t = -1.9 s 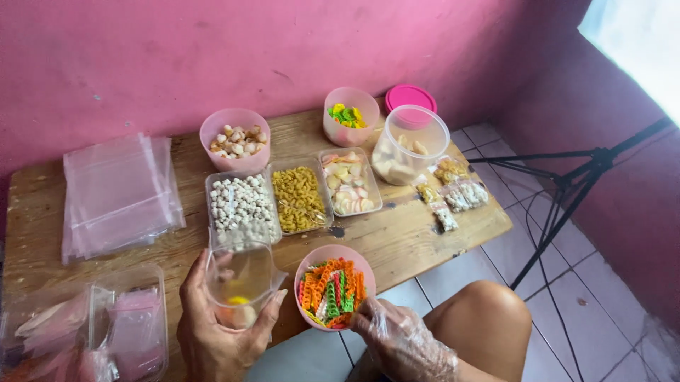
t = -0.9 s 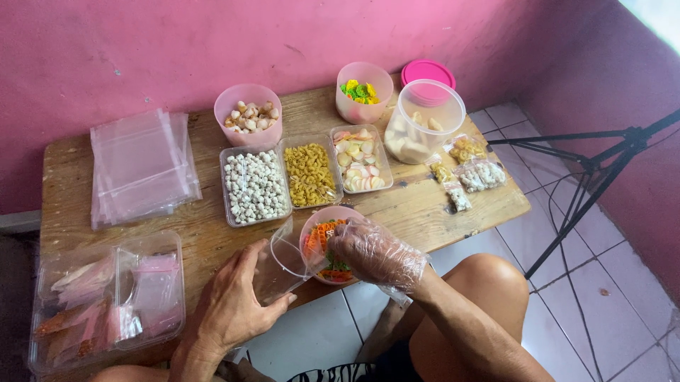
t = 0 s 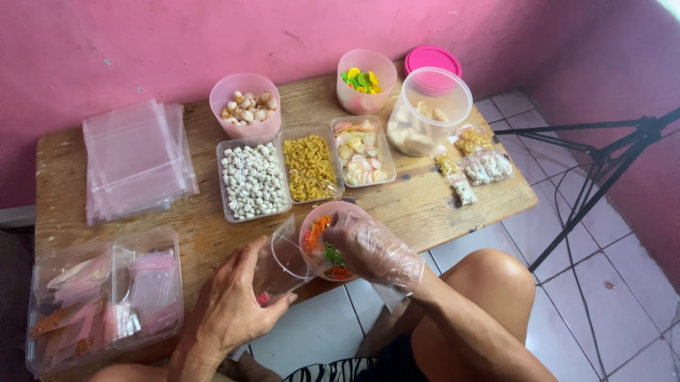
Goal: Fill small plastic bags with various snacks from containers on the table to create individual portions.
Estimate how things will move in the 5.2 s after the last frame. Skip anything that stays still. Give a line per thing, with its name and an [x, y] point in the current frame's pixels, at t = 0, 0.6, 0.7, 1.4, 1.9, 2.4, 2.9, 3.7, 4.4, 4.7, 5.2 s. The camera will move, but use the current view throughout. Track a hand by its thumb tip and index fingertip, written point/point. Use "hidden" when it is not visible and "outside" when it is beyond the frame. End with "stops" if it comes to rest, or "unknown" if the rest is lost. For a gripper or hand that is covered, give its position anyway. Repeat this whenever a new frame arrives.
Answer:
clear plastic snack bag: [280, 265] [281, 265] [281, 265] [280, 265] [281, 264] [281, 264] [280, 264] [223, 244] [249, 252] [251, 246] [256, 248]
pink tub of colorful lattice crackers: [334, 242] [334, 242] [334, 242] [334, 242] [334, 242] [334, 242] [334, 242] [340, 241] [322, 81] [306, 88] [309, 92]
green lattice cracker: hidden [340, 208] [341, 209] [265, 297] [266, 297] hidden hidden hidden hidden hidden hidden
green lattice cracker: hidden hidden hidden hidden [335, 225] [264, 295] hidden hidden hidden hidden hidden
left hand: [287, 300]/[267, 239] [290, 298]/[267, 238] [289, 297]/[269, 238] [289, 296]/[268, 239] [288, 297]/[266, 238] [287, 299]/[266, 239] [288, 298]/[266, 240] [270, 258]/[178, 211] [295, 258]/[211, 230] [297, 258]/[215, 228] [292, 254]/[229, 226]
right hand: [335, 241]/[323, 237] [335, 219]/[336, 197] [331, 217]/[339, 201] [331, 253]/[330, 242] [338, 218]/[340, 211] [352, 240]/[332, 233] [339, 242]/[335, 242] [349, 277]/[350, 275] [329, 112]/[329, 125] [310, 107]/[317, 102] [264, 112]/[262, 113]

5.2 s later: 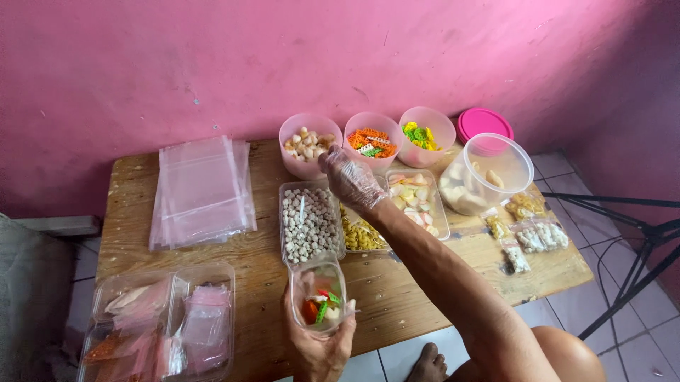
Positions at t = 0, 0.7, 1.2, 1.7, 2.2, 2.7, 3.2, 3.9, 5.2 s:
clear plastic snack bag: [318, 296] [296, 291] [328, 308] [328, 313] [328, 309] [325, 313] [310, 301] [312, 301] [318, 297]
pink tub of white and brown puffs: [310, 144] [384, 309] [373, 286] [373, 286] [373, 286] [373, 286] [373, 286] [373, 286] [342, 155]
left hand: [353, 308]/[293, 270] [324, 318]/[276, 267] [340, 349]/[313, 274] [329, 356]/[310, 282] [325, 351]/[308, 281] [327, 350]/[309, 280] [310, 337]/[289, 275] [316, 341]/[296, 277] [355, 313]/[277, 271]
right hand: [330, 157]/[327, 158] [415, 348]/[400, 341] [393, 295]/[384, 295] [395, 278]/[400, 282] [363, 305]/[380, 285] [380, 267]/[376, 270] [360, 299]/[352, 276] [364, 289]/[356, 283] [354, 196]/[355, 199]

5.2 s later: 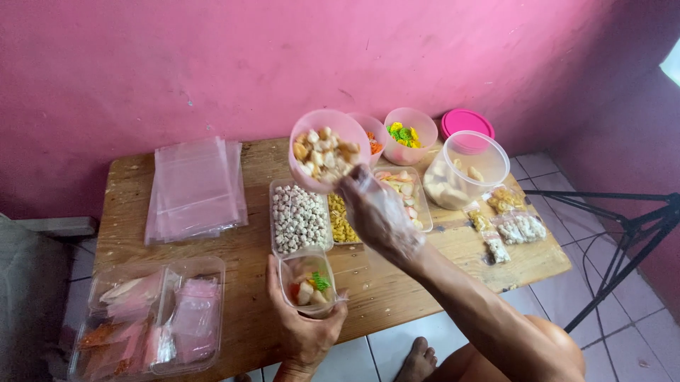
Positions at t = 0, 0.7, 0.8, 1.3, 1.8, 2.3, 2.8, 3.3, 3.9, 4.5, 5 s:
clear plastic snack bag: [308, 283] [308, 277] [306, 277] [321, 291] [335, 358] [356, 368] [355, 361] stops
pink tub of white and brown puffs: [328, 151] [298, 151] stops
clear tray of round pastel crackers: [403, 196] [403, 196] [403, 196] [413, 225] [386, 277] [370, 285] [373, 294] stops
left hand: [343, 298]/[269, 259] [341, 293]/[277, 253] [339, 293]/[277, 255] [357, 315]/[298, 258] outside/[314, 336] outside/[329, 353] outside/[328, 345] stops
right hand: [341, 189]/[342, 192] [306, 175]/[306, 161] [335, 178]/[336, 179] [434, 250]/[404, 242] [363, 314]/[357, 301] [382, 292]/[392, 280] [377, 285]/[389, 285] [376, 290]/[378, 286] [364, 291]/[354, 267] [378, 280]/[377, 282] [371, 285]/[373, 289]

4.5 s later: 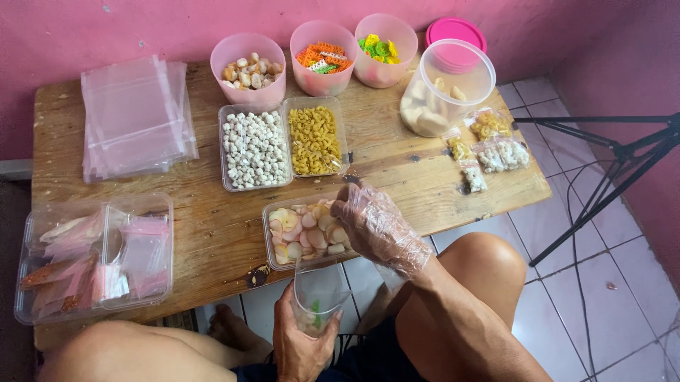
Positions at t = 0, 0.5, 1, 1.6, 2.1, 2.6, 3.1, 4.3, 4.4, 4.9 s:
right hand: [338, 215]/[337, 216] [330, 220]/[332, 224] [326, 243]/[323, 245] [341, 227]/[341, 231] [327, 233]/[321, 234] [339, 241]/[331, 245] [328, 242]/[324, 248] [345, 237]/[341, 236] [352, 240]/[347, 240] [347, 223]/[343, 229]

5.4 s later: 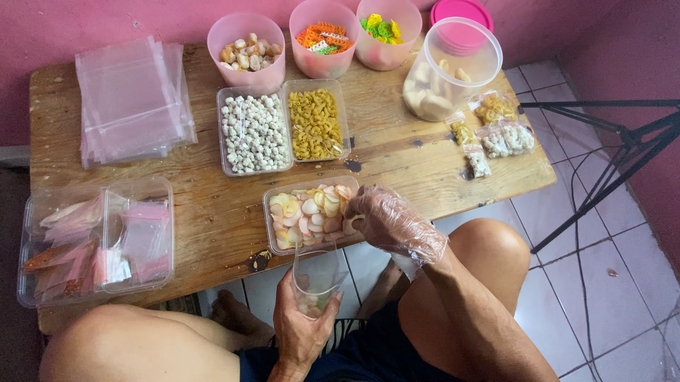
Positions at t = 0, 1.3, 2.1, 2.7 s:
right hand: [352, 217]/[348, 217] [321, 218]/[315, 219] [331, 211]/[333, 217] [330, 207]/[327, 207]

